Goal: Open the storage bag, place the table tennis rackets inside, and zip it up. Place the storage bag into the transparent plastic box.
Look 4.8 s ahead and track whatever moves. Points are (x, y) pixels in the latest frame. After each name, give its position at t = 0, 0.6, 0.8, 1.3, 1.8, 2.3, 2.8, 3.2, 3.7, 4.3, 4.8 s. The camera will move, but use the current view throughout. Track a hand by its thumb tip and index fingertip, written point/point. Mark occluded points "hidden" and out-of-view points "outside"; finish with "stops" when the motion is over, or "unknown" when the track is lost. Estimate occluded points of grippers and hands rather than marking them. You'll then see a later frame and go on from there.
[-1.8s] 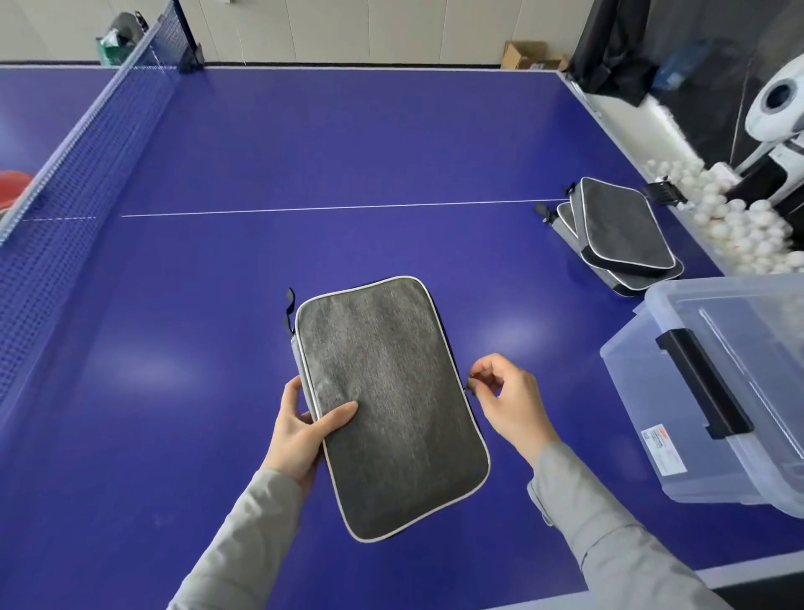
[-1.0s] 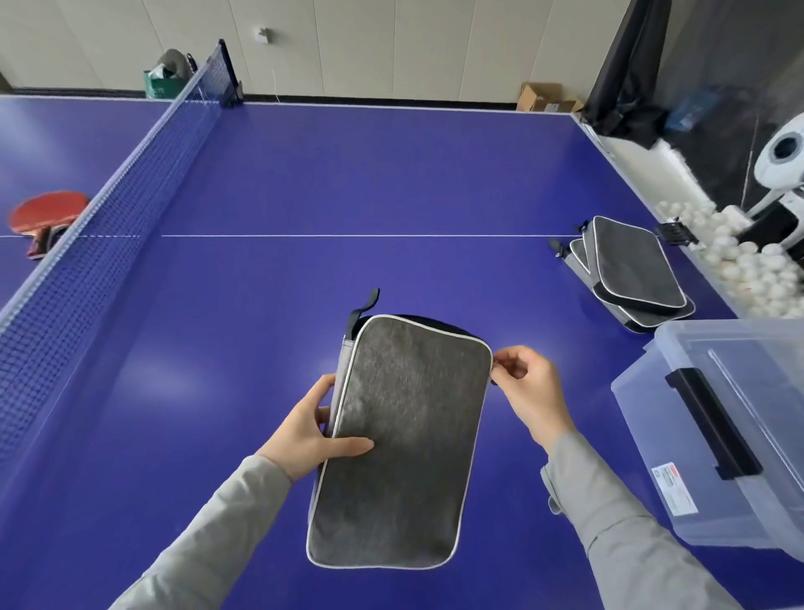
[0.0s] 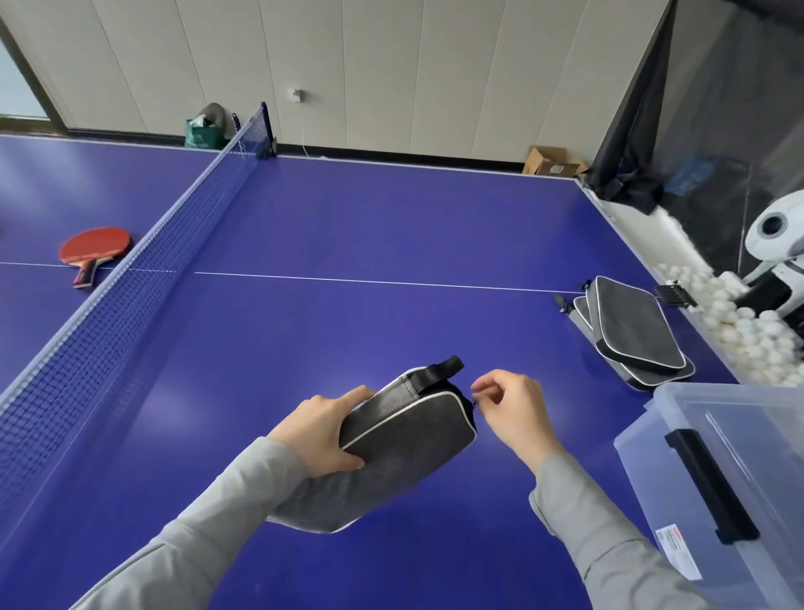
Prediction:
gray zippered racket bag: (383, 453) (380, 450) (378, 453) (364, 436) (254, 492) (129, 548) (127, 551) (116, 543) (107, 497) stops
left hand: (365, 458)/(377, 400) (373, 449)/(383, 396) (376, 450)/(380, 397) (345, 436)/(326, 391) (195, 489)/(201, 444) (60, 534)/(66, 506) (59, 532)/(50, 515) (121, 492)/(98, 445) (306, 446)/(294, 392) outside/(776, 515) outside
right hand: (481, 394)/(473, 394) (435, 368)/(433, 372) (439, 368)/(435, 370) (428, 389)/(443, 365) (288, 473)/(302, 447) (142, 535)/(175, 504) (130, 535)/(170, 503) (181, 494)/(206, 448) (380, 441)/(394, 394) outside outside

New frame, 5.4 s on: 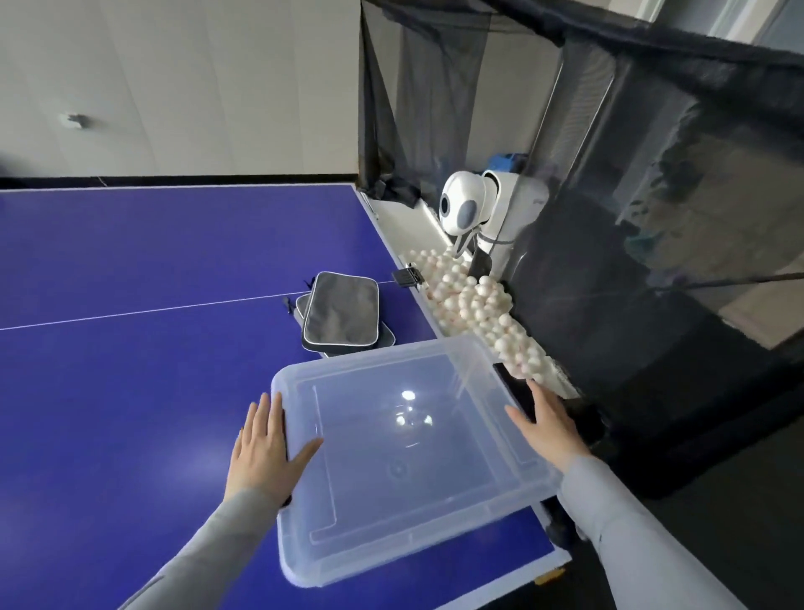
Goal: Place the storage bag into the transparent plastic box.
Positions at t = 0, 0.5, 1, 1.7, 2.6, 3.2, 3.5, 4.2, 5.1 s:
transparent plastic box lid: (408, 450) (400, 456) (398, 457) (402, 456) (377, 381) (168, 333) (105, 335) (154, 381) (131, 383)
left hand: (319, 435)/(272, 391) (321, 462)/(268, 412) (312, 472)/(276, 412) (307, 465)/(254, 421) (314, 430)/(247, 384) (37, 383)/outside outside (67, 407)/(28, 400) (10, 446)/outside
right hand: (507, 405)/(528, 377) (494, 403)/(495, 377) (494, 405)/(493, 377) (505, 407)/(513, 371) (478, 369)/(491, 331) (273, 316)/(295, 290) (194, 319)/(224, 301) (222, 370)/(249, 357) (195, 406)/(227, 379)

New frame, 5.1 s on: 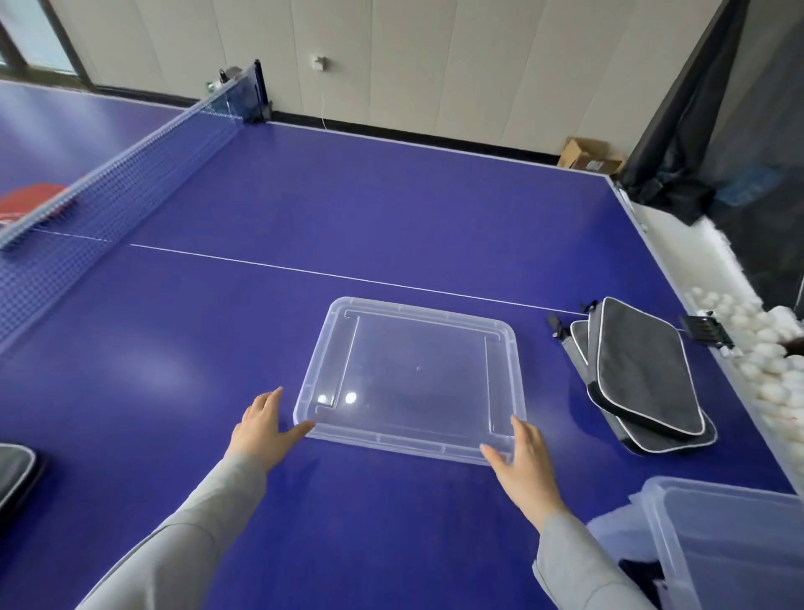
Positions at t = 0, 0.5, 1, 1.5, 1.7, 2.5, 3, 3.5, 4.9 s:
gray zippered racket bag: (10, 475) (10, 475) (10, 475) outside outside outside (124, 551) outside outside
left hand: (311, 416)/(275, 384) outside outside outside outside outside outside/(41, 588) outside outside/(723, 600)
right hand: (484, 443)/(514, 416) (371, 553)/(406, 484) outside/(107, 515) outside/(9, 528) outside outside/(9, 453) outside unknown

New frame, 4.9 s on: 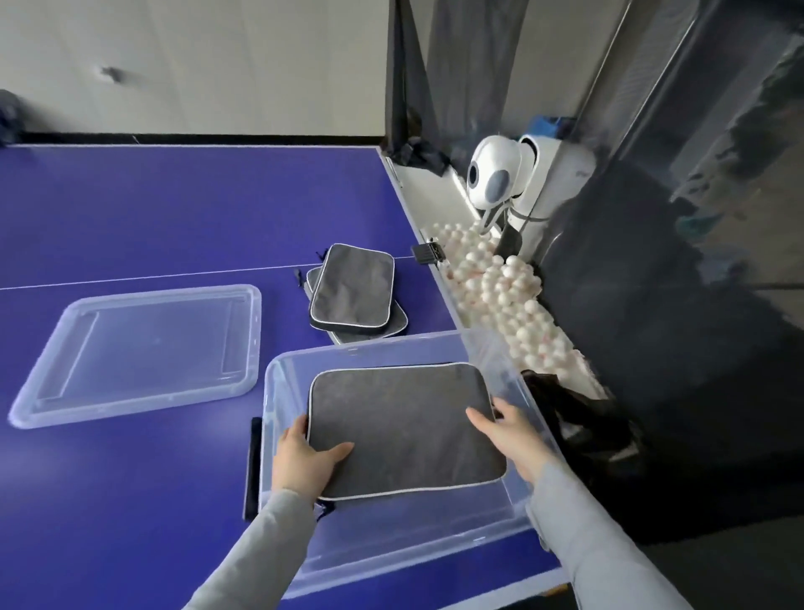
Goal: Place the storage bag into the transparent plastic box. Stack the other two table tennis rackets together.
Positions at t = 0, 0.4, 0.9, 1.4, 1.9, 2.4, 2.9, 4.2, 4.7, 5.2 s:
gray zippered racket bag: (402, 429) (405, 449) (405, 453) (405, 462) (405, 462) hidden hidden hidden hidden hidden
left hand: (351, 448)/(323, 418) (354, 474)/(333, 459) (360, 486)/(331, 463) (339, 445)/(333, 410) (85, 563)/(29, 520) outside unknown
right hand: (466, 409)/(467, 401) (452, 431)/(454, 426) (452, 435)/(459, 431) (433, 409)/(435, 382) (190, 476)/(189, 427) outside outside unknown

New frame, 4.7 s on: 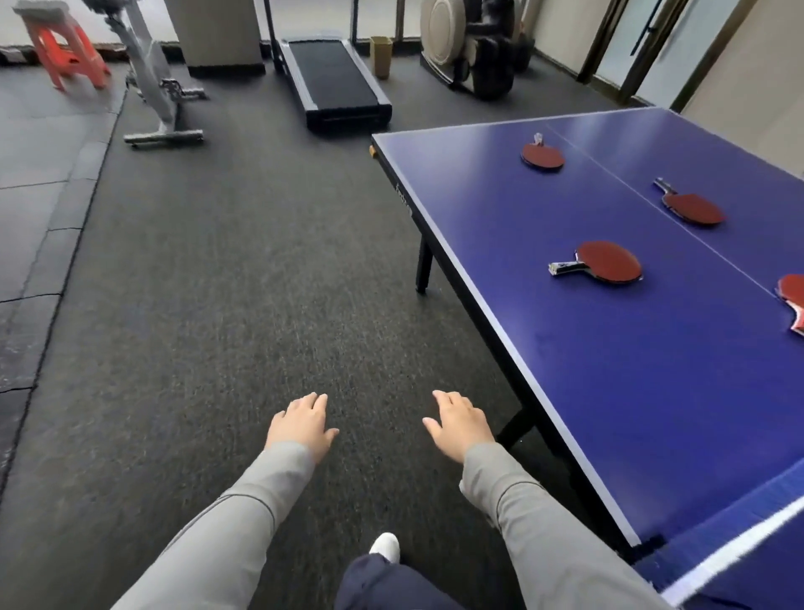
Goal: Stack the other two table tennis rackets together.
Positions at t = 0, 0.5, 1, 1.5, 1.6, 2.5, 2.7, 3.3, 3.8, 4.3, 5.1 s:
dark red racket with black-gray handle: (604, 262) (604, 262) (604, 262) (604, 262) (604, 262) (653, 251) (668, 249) (672, 259) (652, 285) (641, 306) hidden
bright red racket with red-black handle: (793, 294) (793, 294) (793, 294) (793, 294) (793, 294) (793, 294) (793, 294) outside (791, 320) (711, 339) (646, 298)
left hand: (338, 424)/(323, 388) (444, 320)/(441, 293) (515, 264)/(517, 248) (568, 270)/(559, 253) (572, 273)/(560, 257) (627, 261)/(623, 253) (645, 259)/(640, 251) (649, 268)/(647, 260) (629, 292)/(627, 282) (615, 327)/(614, 313) (603, 306)/(614, 313)
right hand: (425, 416)/(436, 390) (507, 354)/(522, 346) (574, 335)/(599, 339) (651, 343)/(672, 349) (662, 343)/(682, 348) (769, 327)/(793, 336) (796, 318)/outside (795, 319)/outside (751, 338)/(758, 346) (664, 350)/(672, 358) (612, 302)/(617, 309)

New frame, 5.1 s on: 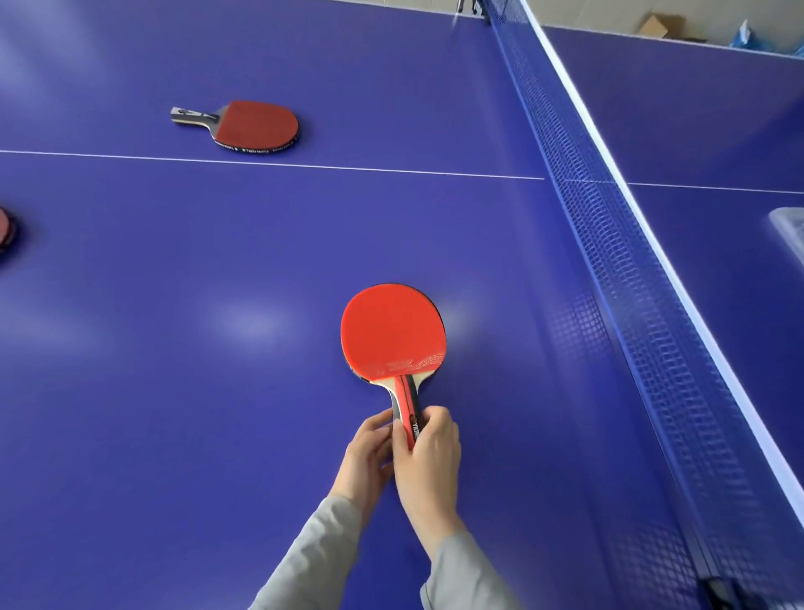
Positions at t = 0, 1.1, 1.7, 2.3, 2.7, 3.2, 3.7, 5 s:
dark red racket with black-gray handle: hidden (445, 335) (447, 340) (475, 377) (552, 545) outside outside outside
bright red racket with red-black handle: (393, 337) (392, 335) (394, 332) (406, 363) (471, 476) outside outside outside
left hand: (396, 434)/(409, 417) (441, 420)/(404, 409) (408, 434)/(398, 413) (407, 478)/(408, 470) outside/(423, 609) outside outside outside
right hand: (396, 417)/(414, 420) (462, 420)/(464, 404) (513, 433)/(517, 394) (536, 508)/(545, 462) outside outside outside outside

